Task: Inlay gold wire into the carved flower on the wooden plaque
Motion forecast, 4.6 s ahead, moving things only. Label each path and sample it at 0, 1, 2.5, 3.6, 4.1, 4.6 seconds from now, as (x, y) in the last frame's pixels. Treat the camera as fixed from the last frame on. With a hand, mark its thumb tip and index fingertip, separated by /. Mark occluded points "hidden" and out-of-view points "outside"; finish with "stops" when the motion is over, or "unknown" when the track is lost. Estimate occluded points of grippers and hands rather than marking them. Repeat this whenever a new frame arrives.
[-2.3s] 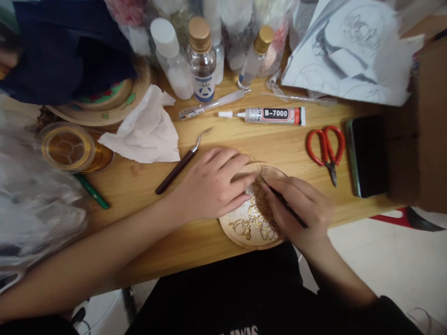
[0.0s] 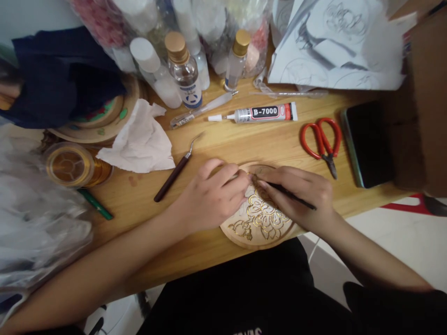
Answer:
left hand: (247, 195)/(242, 190) (243, 190)/(248, 185) (247, 194)/(245, 184) (244, 194)/(247, 186) (246, 196)/(255, 183) (249, 196)/(250, 179)

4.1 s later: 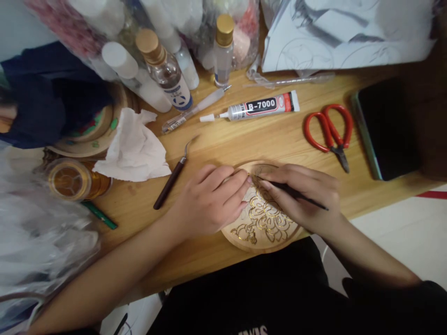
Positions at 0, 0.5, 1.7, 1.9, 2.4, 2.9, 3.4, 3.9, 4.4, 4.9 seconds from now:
left hand: (246, 200)/(255, 185) (248, 199)/(249, 181) (250, 201)/(247, 183) (249, 200)/(248, 184) (249, 200)/(246, 185) (248, 199)/(245, 192) (246, 197)/(247, 182) (235, 180)/(241, 178) (232, 174)/(236, 175) (233, 175)/(238, 176)

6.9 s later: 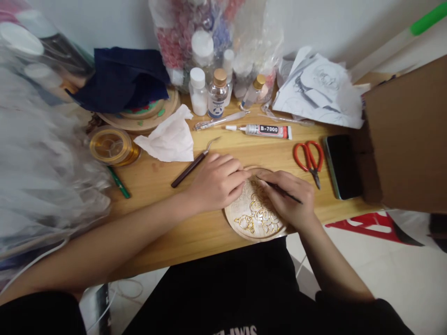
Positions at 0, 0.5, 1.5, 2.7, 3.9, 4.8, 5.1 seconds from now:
left hand: (245, 179)/(248, 177) (247, 186)/(249, 180) (247, 188)/(251, 180) (252, 196)/(252, 175) (249, 187)/(252, 173) (245, 183)/(253, 177) (245, 184)/(251, 179)
right hand: (261, 184)/(255, 179) (263, 184)/(255, 180) (274, 176)/(258, 179) (269, 174)/(270, 182) (271, 174)/(266, 181) stops

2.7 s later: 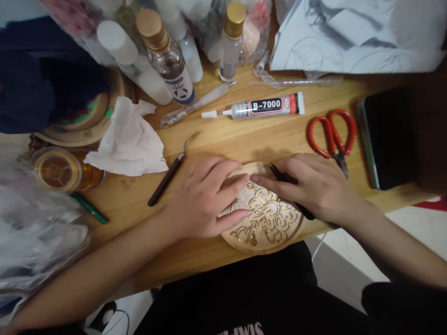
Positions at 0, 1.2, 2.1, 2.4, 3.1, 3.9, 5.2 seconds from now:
black straight tweezers: (291, 191) (291, 192) (291, 193) (291, 193) (291, 193) (292, 196) (401, 177)
left hand: (247, 208)/(246, 179) (242, 198)/(246, 176) (237, 192)/(247, 181) (237, 192)/(245, 184) (239, 193)/(245, 184) (274, 222)/(254, 189) (268, 212)/(252, 186)
right hand: (267, 179)/(273, 182) (270, 180)/(268, 181) (271, 181)/(265, 181) (270, 180)/(265, 182) (277, 184)/(257, 179) (277, 189)/(258, 179) (339, 154)/(282, 158)

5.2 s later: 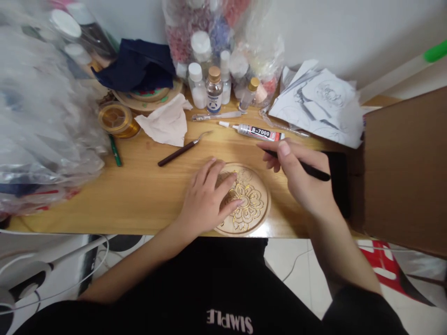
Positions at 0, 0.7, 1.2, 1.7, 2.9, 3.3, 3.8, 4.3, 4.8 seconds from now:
black straight tweezers: (298, 164) (269, 172) (262, 174) (260, 174) (263, 173) (262, 174) (260, 178) stops
right hand: (276, 146)/(255, 148) (249, 173)/(245, 165) (245, 175)/(241, 171) (242, 175)/(239, 171) (243, 175)/(242, 172) stops

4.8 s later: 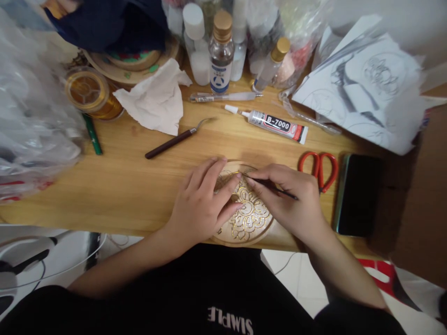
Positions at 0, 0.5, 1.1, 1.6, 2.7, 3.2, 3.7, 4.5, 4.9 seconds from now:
black straight tweezers: (270, 186) (273, 178) (270, 177) (269, 178) (270, 177) (269, 178) (273, 174) (268, 184) (262, 188)
left hand: (238, 200)/(239, 176) (240, 201)/(239, 177) (240, 201)/(238, 178) (239, 201)/(238, 178) (237, 200)/(238, 177) (248, 212)/(242, 178) (247, 211)/(244, 175) (245, 206)/(242, 180) (242, 205)/(239, 181)
right hand: (251, 182)/(245, 180) (245, 179)/(243, 174) (245, 177)/(244, 174) (245, 177)/(244, 174) (245, 177)/(244, 173) (245, 177)/(244, 174) (247, 172)/(248, 170) (247, 181)/(243, 177) (245, 181)/(241, 180)

